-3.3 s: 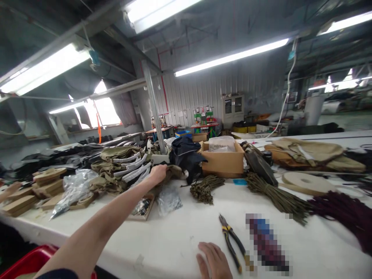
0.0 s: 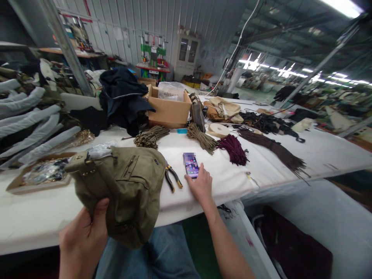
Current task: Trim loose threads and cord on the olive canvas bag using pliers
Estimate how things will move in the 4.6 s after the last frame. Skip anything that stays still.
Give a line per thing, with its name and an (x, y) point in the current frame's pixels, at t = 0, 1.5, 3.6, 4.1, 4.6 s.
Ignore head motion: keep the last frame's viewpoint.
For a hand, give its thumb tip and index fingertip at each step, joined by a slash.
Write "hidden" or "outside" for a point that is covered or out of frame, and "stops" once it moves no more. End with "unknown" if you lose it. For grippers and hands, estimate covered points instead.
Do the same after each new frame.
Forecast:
olive canvas bag: (123, 192) (102, 192) (127, 198) stops
olive pull cord: hidden hidden (191, 169) (180, 173) (171, 166)
left hand: (105, 203)/(103, 213) (102, 183)/(102, 176) (145, 175)/(144, 178) (149, 176)/(146, 181) (148, 178)/(147, 180)
right hand: (187, 173)/(201, 163) (131, 238)/(139, 203) (183, 172)/(182, 170) (172, 178)/(172, 175) (159, 176)/(157, 174)

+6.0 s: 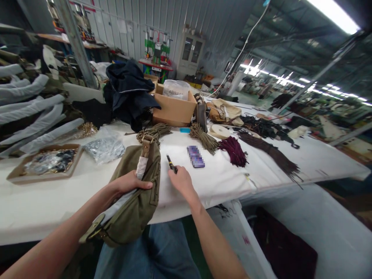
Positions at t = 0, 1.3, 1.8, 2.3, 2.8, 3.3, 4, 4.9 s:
yellow and black pliers: (172, 165) hidden hidden (172, 176) (175, 204) (166, 212) (167, 200) (165, 205)

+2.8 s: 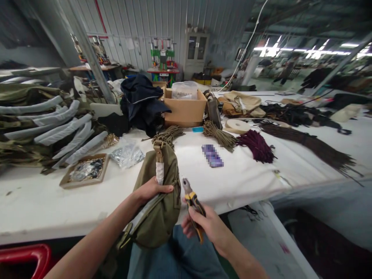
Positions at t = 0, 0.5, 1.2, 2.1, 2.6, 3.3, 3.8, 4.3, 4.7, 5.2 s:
olive canvas bag: (155, 198) (154, 199) (155, 201) (157, 199) (157, 199) (157, 199) (155, 208) (148, 210) (151, 207) (154, 198)
yellow and black pliers: (193, 205) (185, 213) (185, 200) (184, 205) (184, 205) (187, 212) (200, 174) (194, 184) stops
left hand: (173, 190)/(174, 181) (174, 190)/(174, 181) (176, 191)/(177, 185) (175, 187)/(177, 185) (176, 188)/(177, 185) (175, 186)/(175, 185) (165, 173)/(166, 175) (140, 176)/(147, 181) (149, 190)/(148, 169) (151, 188)/(149, 169)
right hand: (187, 207)/(182, 202) (185, 200)/(180, 214) (184, 197)/(186, 210) (186, 198)/(181, 207) (185, 198)/(180, 209) (189, 215)/(183, 215) (197, 182)/(200, 174) (165, 191)/(164, 183) (173, 177)/(174, 187) (159, 135)/(163, 139)

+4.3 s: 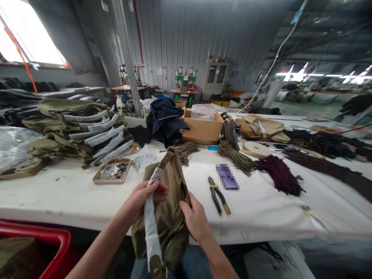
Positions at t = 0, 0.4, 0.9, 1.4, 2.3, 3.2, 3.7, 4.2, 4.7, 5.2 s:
olive canvas bag: (163, 215) (163, 215) (166, 208) (165, 219) (171, 215) (173, 215) (173, 216) stops
olive pull cord: hidden hidden hidden (198, 157) (235, 188) (220, 195) (223, 195) (221, 193) (220, 201) (195, 231)
left hand: (160, 183)/(164, 188) (163, 198)/(164, 178) (165, 197)/(164, 178) (164, 192)/(168, 170) (202, 209)/(198, 204) (207, 201)/(203, 208) (204, 213)/(201, 210) (201, 203)/(198, 204) (202, 202)/(198, 204) (206, 208)/(195, 214)
right hand: (180, 201)/(179, 193) (187, 190)/(188, 200) (177, 149)/(180, 152) (201, 160)/(201, 161) (214, 188)/(214, 187) (209, 198)/(208, 200) (211, 199)/(211, 196) (204, 194)/(202, 192) (203, 200)/(199, 200) (197, 232)/(186, 226)

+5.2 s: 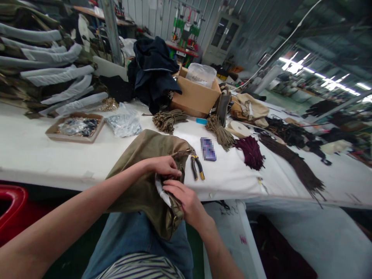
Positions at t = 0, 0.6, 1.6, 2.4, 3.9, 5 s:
yellow and black pliers: (196, 164) (204, 167) (182, 183) (182, 185) (186, 188) (185, 190)
olive pull cord: (171, 192) (159, 192) (163, 193) (164, 192) stops
left hand: (185, 174)/(174, 178) (181, 179)/(172, 182) (182, 183)/(174, 184) stops
right hand: (174, 194)/(163, 189) (196, 169)/(195, 173) (184, 185)/(185, 195) (187, 186)/(184, 193) (192, 188)/(186, 192) (193, 187)/(188, 191)

